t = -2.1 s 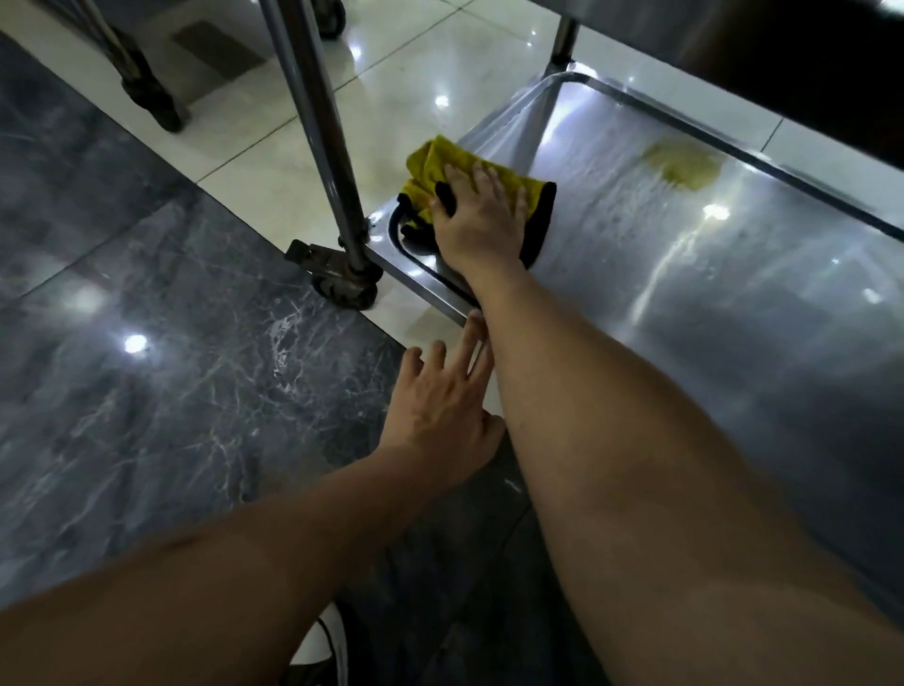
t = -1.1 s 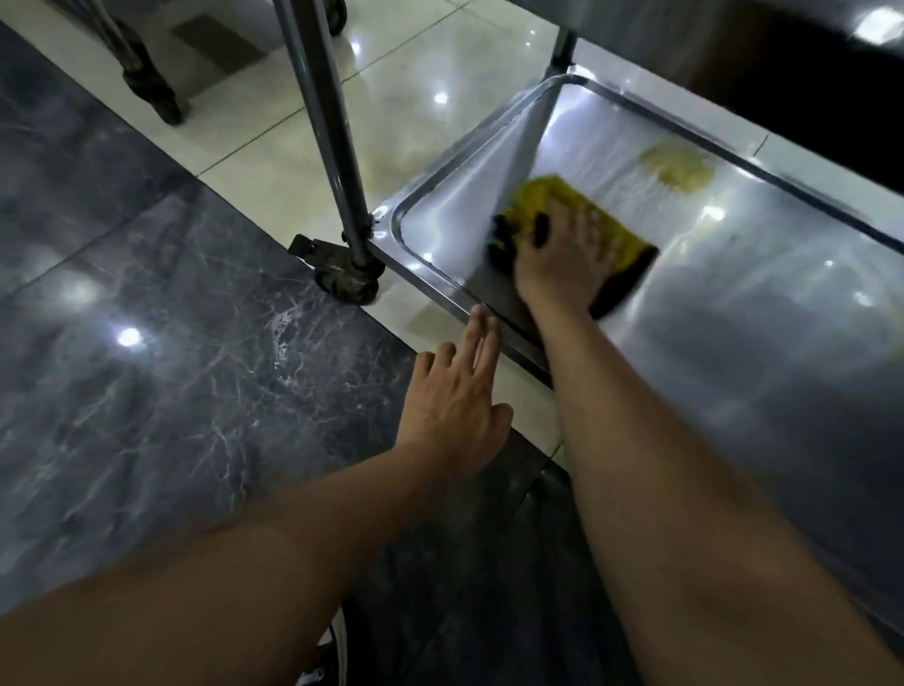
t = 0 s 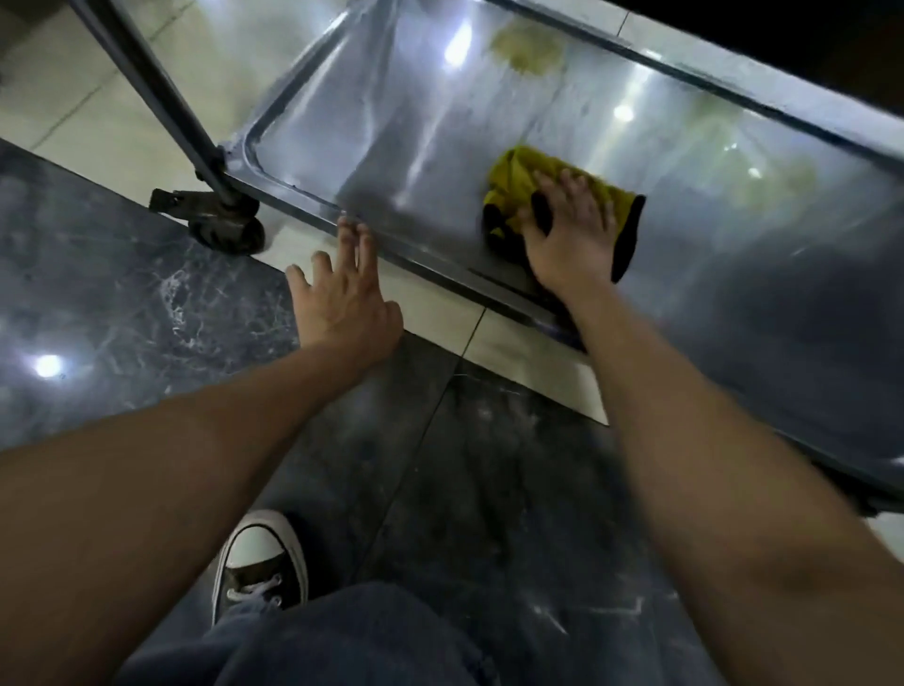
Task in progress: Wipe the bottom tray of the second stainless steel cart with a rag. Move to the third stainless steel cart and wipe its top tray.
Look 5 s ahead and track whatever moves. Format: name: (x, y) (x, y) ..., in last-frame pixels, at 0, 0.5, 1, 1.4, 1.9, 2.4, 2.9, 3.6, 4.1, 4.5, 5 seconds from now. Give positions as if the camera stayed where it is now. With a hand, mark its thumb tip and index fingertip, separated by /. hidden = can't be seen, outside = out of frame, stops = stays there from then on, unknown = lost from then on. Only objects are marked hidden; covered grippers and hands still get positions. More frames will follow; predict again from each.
yellow rag with black trim: (561, 215) (611, 235) (636, 273) (645, 304) (692, 310) (783, 314) (884, 418) (703, 406) hidden hidden hidden
left hand: (384, 300)/(358, 224) (383, 300)/(355, 225) (422, 308)/(389, 228) (556, 394)/(560, 308) (589, 394)/(566, 300) (591, 399)/(566, 302) (588, 397)/(571, 299) (593, 452)/(599, 381) unknown
right hand: (524, 212)/(541, 178) (568, 241)/(591, 210) (592, 269)/(618, 234) (608, 303)/(632, 263) (652, 306)/(678, 271) (743, 284)/(787, 270) (836, 405)/(880, 389) (724, 420)/(754, 388) unknown

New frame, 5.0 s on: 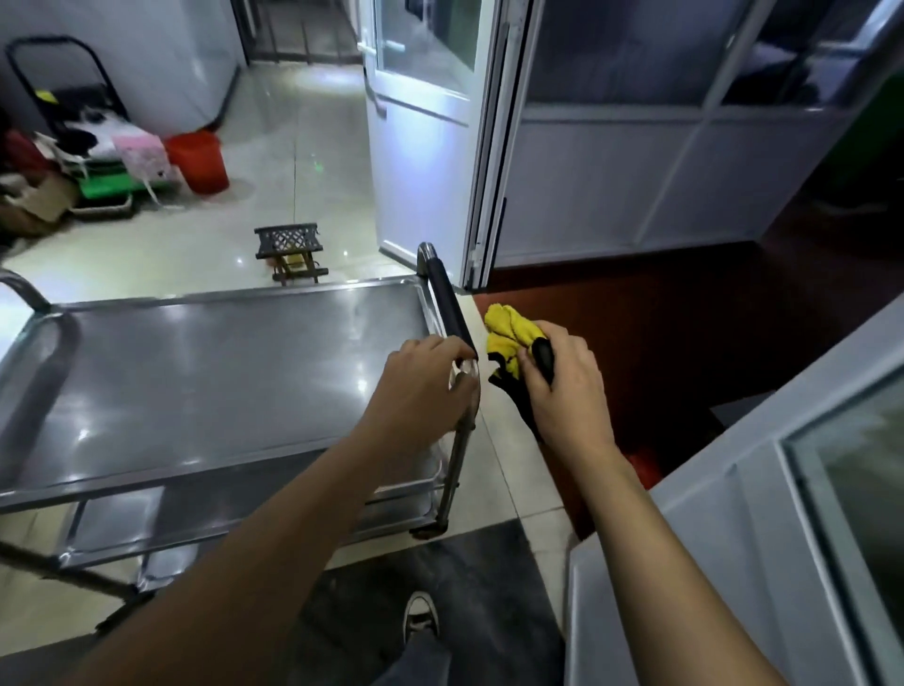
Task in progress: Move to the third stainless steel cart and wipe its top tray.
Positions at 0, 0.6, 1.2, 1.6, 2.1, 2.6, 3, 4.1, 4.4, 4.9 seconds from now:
yellow rag with black trim: (517, 354) (526, 231) (497, 177) (472, 149) (420, 119) (341, 114) (279, 140) (297, 289) (329, 336) (361, 394)
left hand: (466, 370)/(471, 354) (473, 235)/(476, 224) (462, 180)/(457, 175) (455, 159)/(447, 157) (407, 130)/(399, 128) (345, 127)/(334, 128) (303, 154)/(289, 159) (326, 272)/(323, 283) (345, 311)/(345, 325) (369, 376)/(379, 386)
right hand: (522, 355)/(528, 326) (532, 228)/(533, 206) (501, 172)/(498, 164) (478, 149)/(469, 135) (423, 116)/(412, 106) (344, 111)/(331, 105) (280, 135)/(263, 133) (295, 287)/(293, 297) (329, 334)/(327, 345) (360, 392)/(361, 402)

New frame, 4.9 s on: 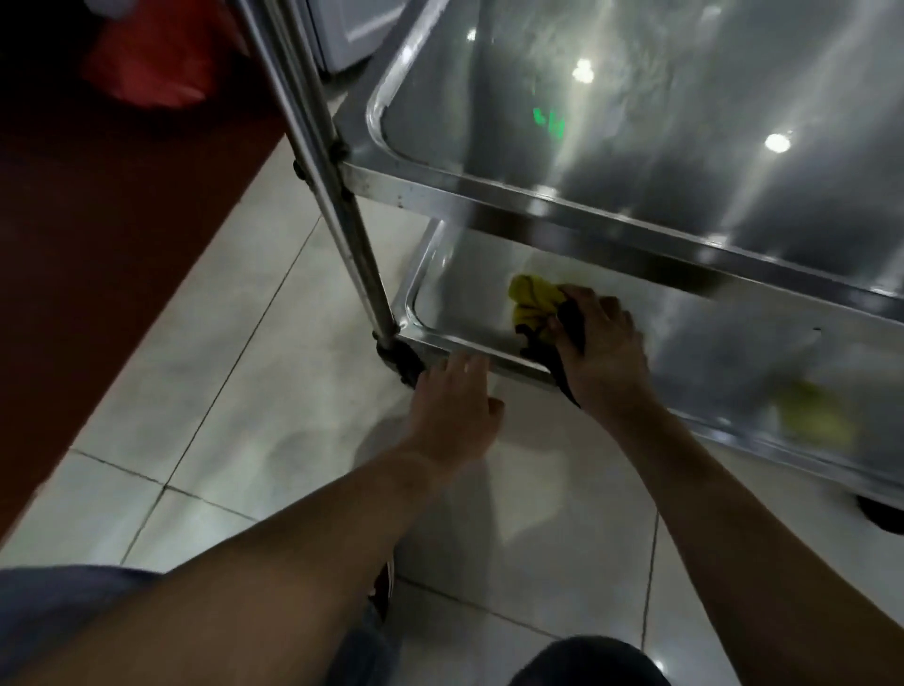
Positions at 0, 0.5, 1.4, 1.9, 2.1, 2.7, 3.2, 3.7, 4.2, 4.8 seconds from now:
yellow rag with black trim: (547, 322) (494, 297) (482, 287) (580, 303) (537, 317) (514, 320) (620, 350) (709, 338) (651, 311) (634, 363)
left hand: (489, 388)/(477, 343) (464, 372)/(427, 317) (453, 385)/(420, 328) (456, 377)/(422, 328) (448, 381)/(421, 330) (441, 382)/(414, 334) (558, 414)/(551, 351) (556, 432)/(561, 364) (565, 430)/(549, 357) (552, 427)/(540, 355)
right hand: (549, 318)/(558, 288) (466, 310)/(468, 277) (464, 290)/(471, 257) (548, 303)/(568, 273) (509, 327)/(515, 291) (484, 330)/(490, 298) (587, 355)/(604, 323) (673, 319)/(708, 301) (601, 302)/(623, 274) (615, 370)/(629, 336)

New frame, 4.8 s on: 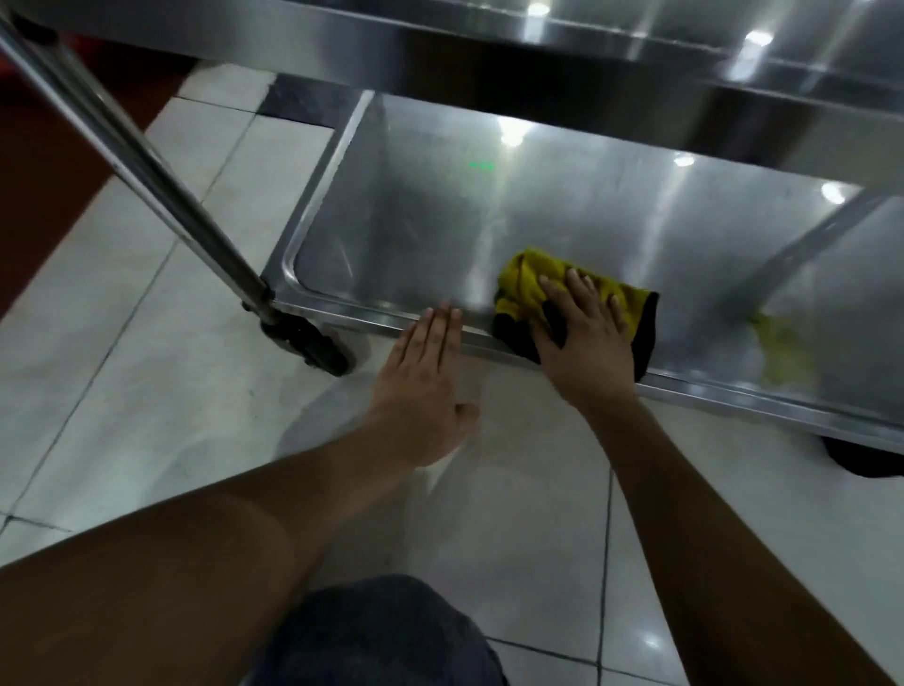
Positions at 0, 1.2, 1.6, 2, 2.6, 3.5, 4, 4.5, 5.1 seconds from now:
yellow rag with black trim: (572, 310) (861, 419) outside (840, 313) (773, 297) outside (898, 363) (758, 335) (682, 302)
left hand: (477, 396)/(453, 306) (728, 456)/(745, 369) (728, 468)/(736, 378) (723, 468)/(742, 377) (708, 467)/(728, 380) (691, 461)/(711, 385) (708, 459)/(737, 379) (556, 400)/(589, 333) (339, 346)/(323, 283)
right hand: (550, 320)/(564, 279) (825, 413)/(858, 378) (840, 337)/(876, 319) (782, 292)/(815, 265) (761, 293)/(777, 257) (891, 369)/outside (868, 334)/outside (718, 319)/(748, 292) (644, 275)/(682, 260)

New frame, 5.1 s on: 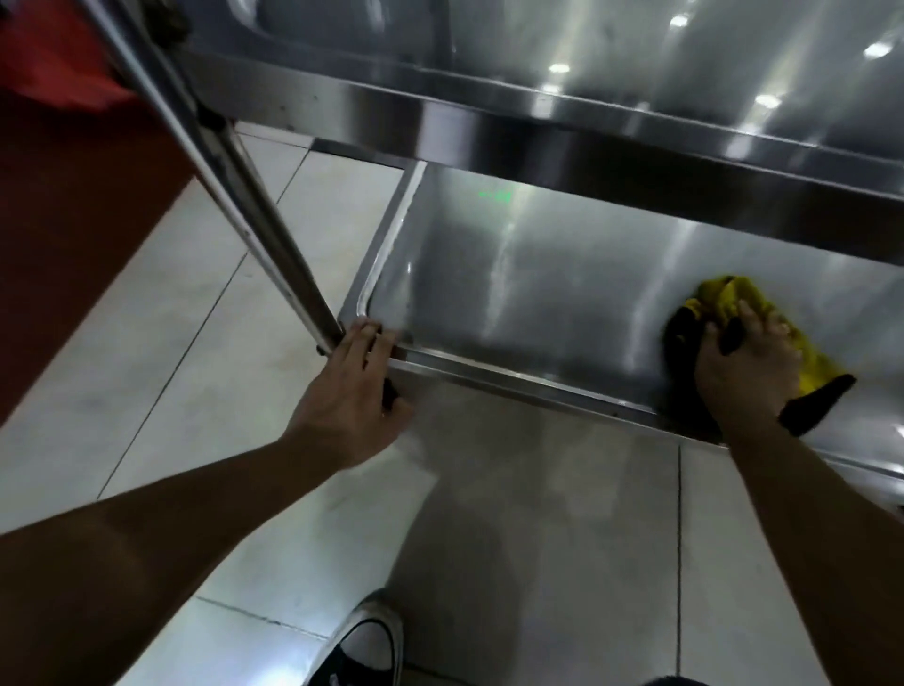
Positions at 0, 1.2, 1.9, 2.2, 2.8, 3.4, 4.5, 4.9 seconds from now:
yellow rag with black trim: (749, 356) (587, 339) (800, 411) outside outside hidden hidden hidden
left hand: (405, 397)/(388, 332) (399, 365)/(381, 353) (604, 431)/(586, 387) (643, 439)/(616, 402) outside unknown
right hand: (710, 329)/(746, 313) (552, 353)/(557, 309) (773, 408)/(797, 369) outside outside unknown

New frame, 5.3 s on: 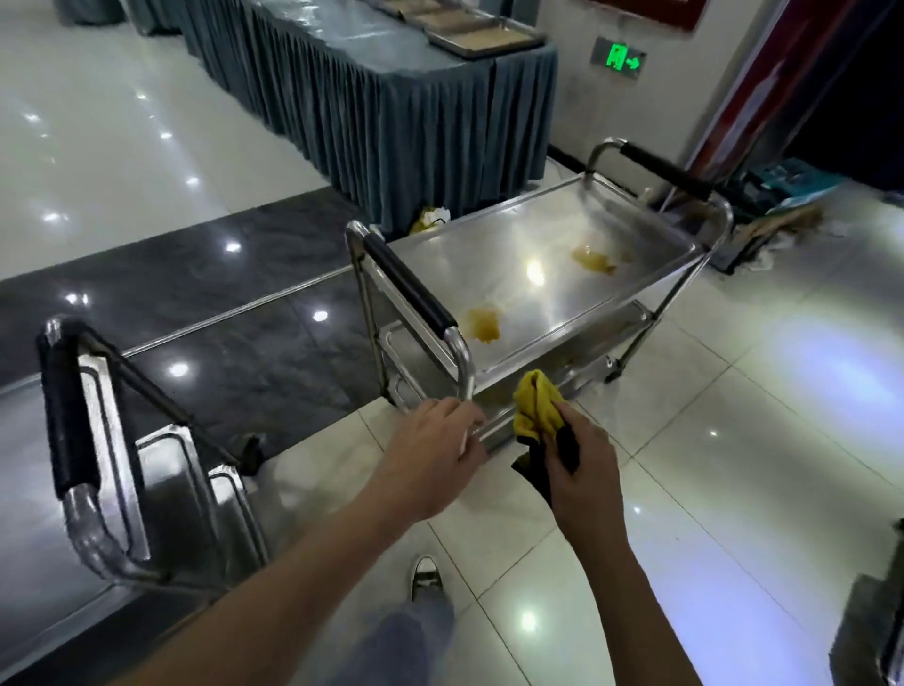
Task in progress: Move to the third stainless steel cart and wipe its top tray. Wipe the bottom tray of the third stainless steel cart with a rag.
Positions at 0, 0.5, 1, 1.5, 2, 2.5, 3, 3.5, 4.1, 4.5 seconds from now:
yellow rag with black trim: (542, 427) (493, 323) (495, 331) (467, 311) (409, 256) (469, 325) (410, 256) (476, 331) (557, 301) (545, 299)
left hand: (478, 428)/(483, 417) (465, 324)/(466, 315) (458, 302)/(449, 289) (416, 269)/(390, 242) (412, 266)/(388, 243) (411, 264)/(389, 244) (412, 264)/(387, 244) (408, 267)/(387, 244) (447, 278)/(433, 254) (490, 322)/(466, 314)
right hand: (541, 432)/(547, 397) (505, 336)/(497, 309) (480, 355)/(466, 332) (451, 331)/(435, 311) (393, 275)/(384, 259) (454, 341)/(436, 325) (390, 272)/(383, 253) (461, 347)/(446, 325) (541, 310)/(537, 290) (532, 318)/(516, 298)

